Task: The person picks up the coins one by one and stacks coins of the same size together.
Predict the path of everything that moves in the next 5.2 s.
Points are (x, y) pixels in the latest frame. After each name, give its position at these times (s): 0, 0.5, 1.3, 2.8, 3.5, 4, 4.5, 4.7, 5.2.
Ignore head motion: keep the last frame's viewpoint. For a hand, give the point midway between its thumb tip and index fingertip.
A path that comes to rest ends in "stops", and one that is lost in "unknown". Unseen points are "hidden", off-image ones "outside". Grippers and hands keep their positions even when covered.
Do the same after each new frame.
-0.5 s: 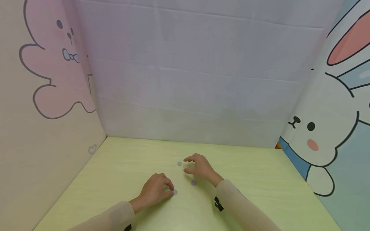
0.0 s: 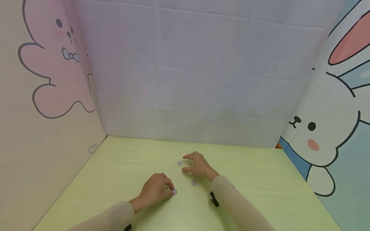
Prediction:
silver coin: (180, 163) (180, 163) (179, 164) (179, 164) (182, 165) (184, 172) (184, 183) (184, 186) (182, 189)
right hand: (182, 164) (180, 164) (178, 164) (178, 164) (181, 165) (183, 173) (185, 182) (184, 186) (183, 189)

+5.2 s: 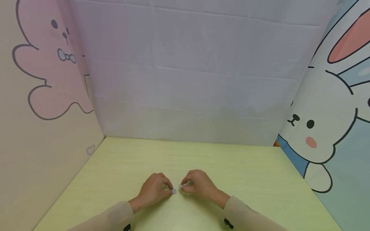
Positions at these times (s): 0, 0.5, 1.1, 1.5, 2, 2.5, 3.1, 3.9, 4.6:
silver coin: (180, 187) (177, 186) (175, 184) (174, 184) (173, 183) (174, 188) stops
right hand: (181, 187) (177, 186) (176, 184) (175, 184) (173, 184) (176, 188) stops

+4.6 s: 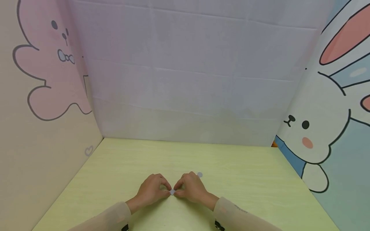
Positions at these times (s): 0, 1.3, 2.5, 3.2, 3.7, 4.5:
right hand: (173, 192) (173, 192) (191, 182) stops

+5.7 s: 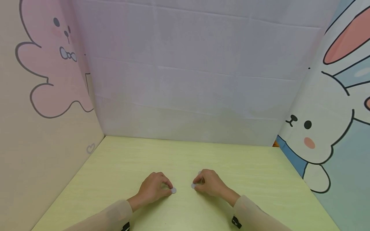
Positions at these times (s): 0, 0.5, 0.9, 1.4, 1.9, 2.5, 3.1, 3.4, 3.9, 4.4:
silver coin: (194, 186) (196, 189) (197, 191) stops
left hand: (172, 192) (172, 192) (171, 192) (172, 192) (173, 191) (179, 187) (188, 191) (192, 192) (194, 193) (196, 193)
right hand: (193, 186) (195, 189) (197, 191) stops

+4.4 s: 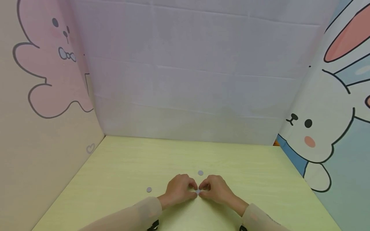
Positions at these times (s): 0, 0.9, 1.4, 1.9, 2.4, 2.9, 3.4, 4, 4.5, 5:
right hand: (198, 193) (201, 190) (204, 176) (202, 174) stops

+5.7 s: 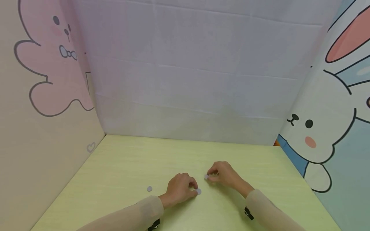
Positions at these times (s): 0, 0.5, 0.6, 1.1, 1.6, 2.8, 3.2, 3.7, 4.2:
silver coin: (206, 177) (208, 182) (208, 183) (205, 187) (201, 189) (199, 191) stops
right hand: (207, 177) (208, 182) (208, 183) (206, 187) (203, 190) (199, 191) stops

